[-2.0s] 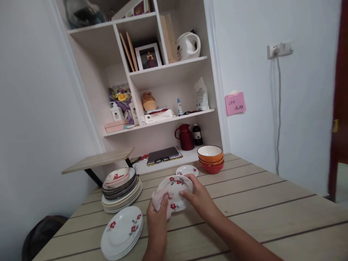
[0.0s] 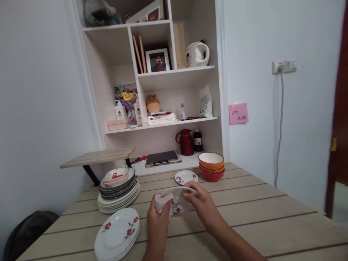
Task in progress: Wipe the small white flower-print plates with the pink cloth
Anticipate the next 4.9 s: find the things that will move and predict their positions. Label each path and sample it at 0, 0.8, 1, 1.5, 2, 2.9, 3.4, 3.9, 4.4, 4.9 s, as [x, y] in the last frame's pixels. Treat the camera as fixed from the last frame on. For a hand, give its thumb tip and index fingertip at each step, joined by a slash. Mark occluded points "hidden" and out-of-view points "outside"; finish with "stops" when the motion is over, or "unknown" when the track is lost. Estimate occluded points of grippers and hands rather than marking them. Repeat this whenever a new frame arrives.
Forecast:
small white flower-print plate: [179, 201] [179, 197] [180, 197] [182, 200] [181, 205] [183, 203] [179, 203] [180, 198] [182, 198] [181, 208]
pink cloth: [163, 201] [168, 205] [167, 206] [158, 201] [163, 205] [172, 211] [158, 203] [161, 204] [163, 206] [158, 200]
left hand: [169, 199]/[166, 197] [173, 205]/[171, 205] [172, 205]/[170, 205] [165, 200]/[155, 189] [175, 202]/[171, 201] [173, 207]/[175, 206] [170, 198]/[167, 197] unknown
right hand: [183, 194]/[184, 195] [187, 194]/[181, 189] [187, 195]/[181, 194] [188, 193]/[184, 193] [184, 197]/[183, 197] [186, 204]/[178, 197] [183, 194]/[185, 192] [184, 194]/[183, 189] [186, 199]/[184, 203] [185, 203]/[187, 206]

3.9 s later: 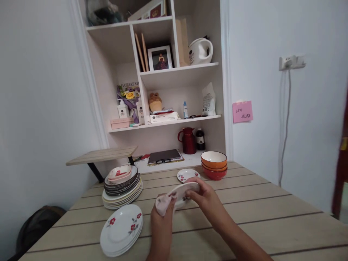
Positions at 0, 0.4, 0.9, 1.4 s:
small white flower-print plate: [182, 196] [184, 195] [184, 206] [187, 194]
pink cloth: [163, 201] [166, 203] [161, 198] [171, 202]
right hand: [187, 192]/[185, 186] [188, 197]/[187, 201] [188, 200]/[190, 204] [191, 195]/[191, 201]

